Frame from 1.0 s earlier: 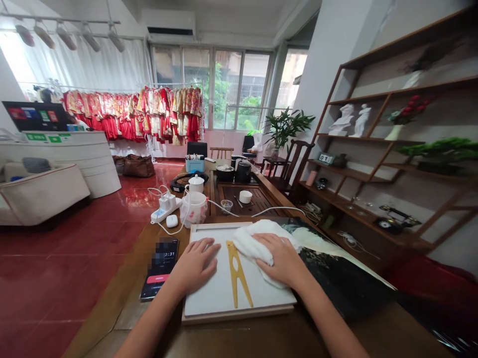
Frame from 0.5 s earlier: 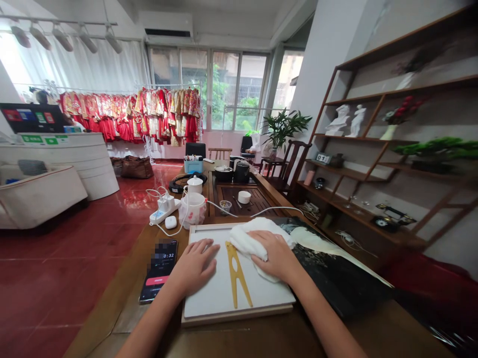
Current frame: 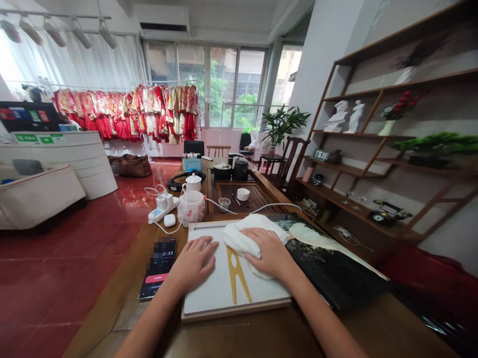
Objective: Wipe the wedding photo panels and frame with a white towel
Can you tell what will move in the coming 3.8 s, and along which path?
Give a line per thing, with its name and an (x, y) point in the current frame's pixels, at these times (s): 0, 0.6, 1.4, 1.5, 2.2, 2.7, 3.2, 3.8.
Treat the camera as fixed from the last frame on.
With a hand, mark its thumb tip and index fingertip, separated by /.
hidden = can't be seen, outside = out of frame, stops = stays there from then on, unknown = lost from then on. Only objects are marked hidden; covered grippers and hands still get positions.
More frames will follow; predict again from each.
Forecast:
white towel: (252, 241) (251, 248) (253, 253) (251, 252) (243, 266) (243, 265) (247, 258) (251, 259)
right hand: (247, 257)/(240, 234) (248, 273)/(237, 248) (255, 279)/(240, 253) (253, 279)/(238, 253) (256, 302)/(233, 274) (257, 299)/(234, 273) (255, 291)/(236, 263) (257, 293)/(239, 262)

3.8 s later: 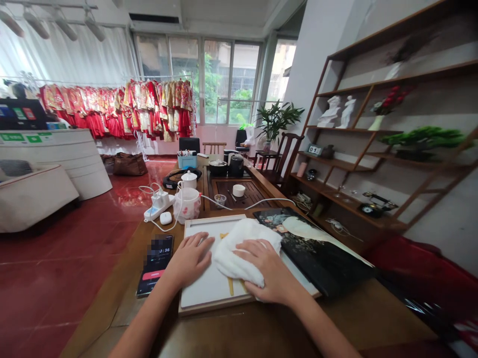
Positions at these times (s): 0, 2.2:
left hand: (209, 254)/(216, 241) (253, 222)/(246, 224)

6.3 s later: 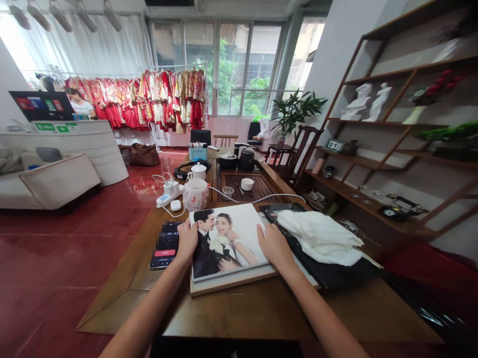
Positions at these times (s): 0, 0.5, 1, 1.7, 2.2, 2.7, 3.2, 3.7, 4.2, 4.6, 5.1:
white towel: (320, 236) (320, 236) (320, 236) (320, 236) (320, 236) (320, 236) (320, 236) (320, 236) (310, 231) (239, 239) (233, 224)
right hand: (259, 226)/(261, 231) (259, 226)/(261, 231) (258, 229)/(261, 235) (259, 230)/(262, 237) (256, 230)/(261, 235) (257, 231)/(260, 234) (255, 230)/(258, 232) (276, 229)/(281, 210) (302, 233)/(307, 221) (246, 251)/(239, 232) (234, 242)/(225, 220)

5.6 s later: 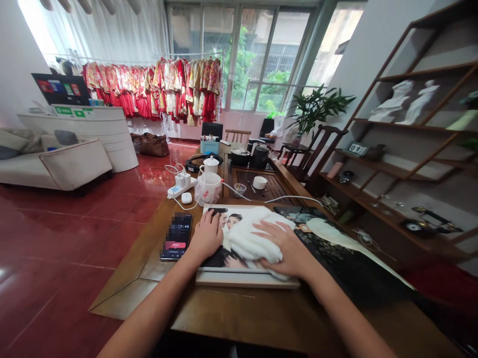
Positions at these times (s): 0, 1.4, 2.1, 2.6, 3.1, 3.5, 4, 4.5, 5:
white towel: (258, 237) (259, 235) (251, 244) (255, 238) (259, 232) (256, 231) (252, 237) (252, 232) (260, 226)
right hand: (264, 260)/(252, 235) (260, 261)/(251, 236) (261, 271)/(247, 245) (261, 266)/(249, 240) (261, 257)/(252, 233) (258, 258)/(249, 232) (255, 262)/(246, 235) (255, 255)/(246, 230) (259, 246)/(252, 225)

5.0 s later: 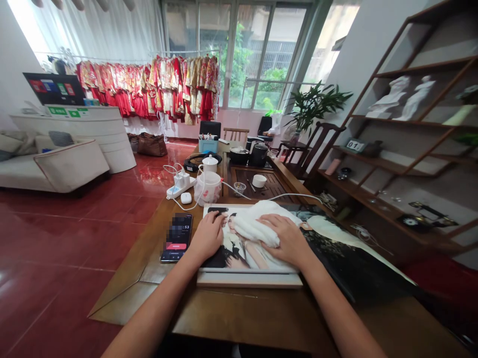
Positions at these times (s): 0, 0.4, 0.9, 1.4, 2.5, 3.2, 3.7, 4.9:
white towel: (261, 225) (261, 226) (261, 230) (255, 242) (263, 229) (259, 227) (254, 231) (261, 227)
right hand: (260, 245)/(254, 224) (260, 250)/(252, 228) (262, 254)/(252, 232) (262, 266)/(249, 241) (260, 251)/(253, 230) (256, 251)/(249, 229) (254, 250)/(248, 228) (256, 243)/(254, 225)

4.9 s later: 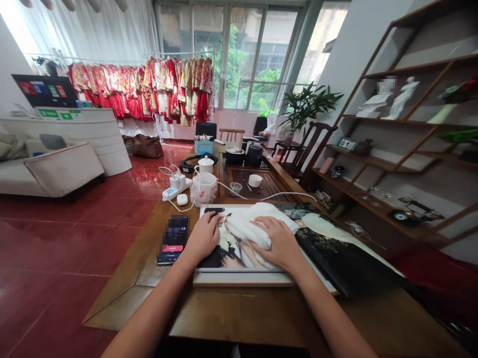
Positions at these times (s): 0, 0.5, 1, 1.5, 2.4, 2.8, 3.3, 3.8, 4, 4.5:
white towel: (257, 227) (257, 227) (254, 231) (259, 226) (256, 236) (260, 231) (254, 240) (250, 241) (262, 228) (265, 227)
right hand: (252, 243)/(250, 225) (249, 242)/(247, 225) (251, 243)/(246, 228) (253, 244)/(248, 229) (253, 251)/(247, 235) (256, 245)/(251, 231) (253, 255)/(246, 238) (251, 256)/(243, 239) (256, 243)/(252, 229) (256, 243)/(252, 228)

